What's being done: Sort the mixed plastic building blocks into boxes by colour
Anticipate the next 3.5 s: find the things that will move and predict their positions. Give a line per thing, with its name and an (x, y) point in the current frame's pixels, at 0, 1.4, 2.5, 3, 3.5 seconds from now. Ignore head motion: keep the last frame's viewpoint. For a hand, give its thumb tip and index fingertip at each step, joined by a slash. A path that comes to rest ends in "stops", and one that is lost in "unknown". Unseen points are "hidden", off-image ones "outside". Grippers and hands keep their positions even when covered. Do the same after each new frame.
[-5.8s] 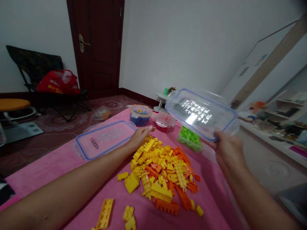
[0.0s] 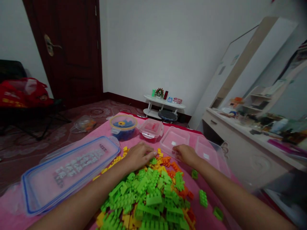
clear lid with red rim: (151, 128) (151, 128) (171, 112) (127, 132) (87, 157)
right hand: (179, 156)/(176, 155) (168, 151)/(166, 150) (181, 113)/(179, 112) (155, 120)/(148, 128) (151, 140)/(150, 135)

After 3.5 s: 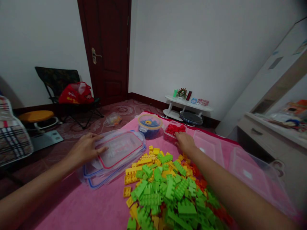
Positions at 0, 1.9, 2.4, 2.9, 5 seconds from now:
clear lid with red rim: (120, 149) (108, 152) stops
small clear rectangular box: (175, 132) hidden (219, 210) (242, 187) (179, 137)
round lid with yellow rim: (150, 121) (150, 121) (150, 121) (150, 121) (114, 148)
bunch of red blocks: (175, 130) hidden (227, 213) (205, 209) (205, 209)
left hand: (106, 147)/(104, 139) (213, 161)/(223, 186) unknown

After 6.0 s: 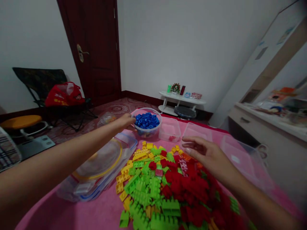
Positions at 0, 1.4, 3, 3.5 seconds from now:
round clear container: (147, 124) (206, 175) (202, 177) (236, 156)
bunch of blue blocks: (147, 121) (208, 177) (187, 184) (189, 178)
left hand: (140, 122)/(141, 121) (191, 132)/(206, 150) (186, 135)/(192, 149) (196, 150)/(196, 133)
right hand: (184, 147)/(181, 140) (227, 206)/(242, 186) (225, 213)/(233, 218) (235, 185)/(295, 166)

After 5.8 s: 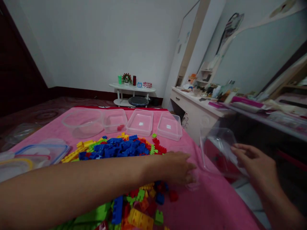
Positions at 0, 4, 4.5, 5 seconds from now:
clear rectangular box with white sticker: (169, 127) (167, 126) (161, 123) (157, 119)
medium clear rectangular box: (141, 122) (141, 122) (141, 122) (136, 118)
large clear rectangular box: (222, 152) (182, 156) (182, 156) hidden
left hand: (193, 180)/(195, 170) (57, 161)/(67, 150) (70, 154)/(79, 146) (106, 130)/(110, 121)
right hand: (231, 147)/(234, 146) (176, 129)/(178, 132) (168, 126)/(171, 127) (134, 130)/(134, 125)

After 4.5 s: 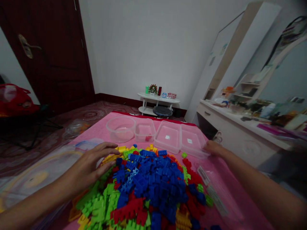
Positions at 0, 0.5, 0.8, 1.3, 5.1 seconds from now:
small clear rectangular box: (145, 130) (145, 130) (146, 131) (145, 133) (144, 144)
bunch of blue blocks: (153, 180) (153, 180) (153, 180) (153, 180) (161, 186)
left hand: (115, 161)/(121, 154) (139, 140)/(143, 131) (135, 138)/(137, 138) (135, 141)/(136, 140) (159, 179)/(159, 164)
right hand: (202, 146)/(206, 148) (165, 145)/(164, 139) (170, 148)/(168, 149) (154, 135)/(151, 133) unknown

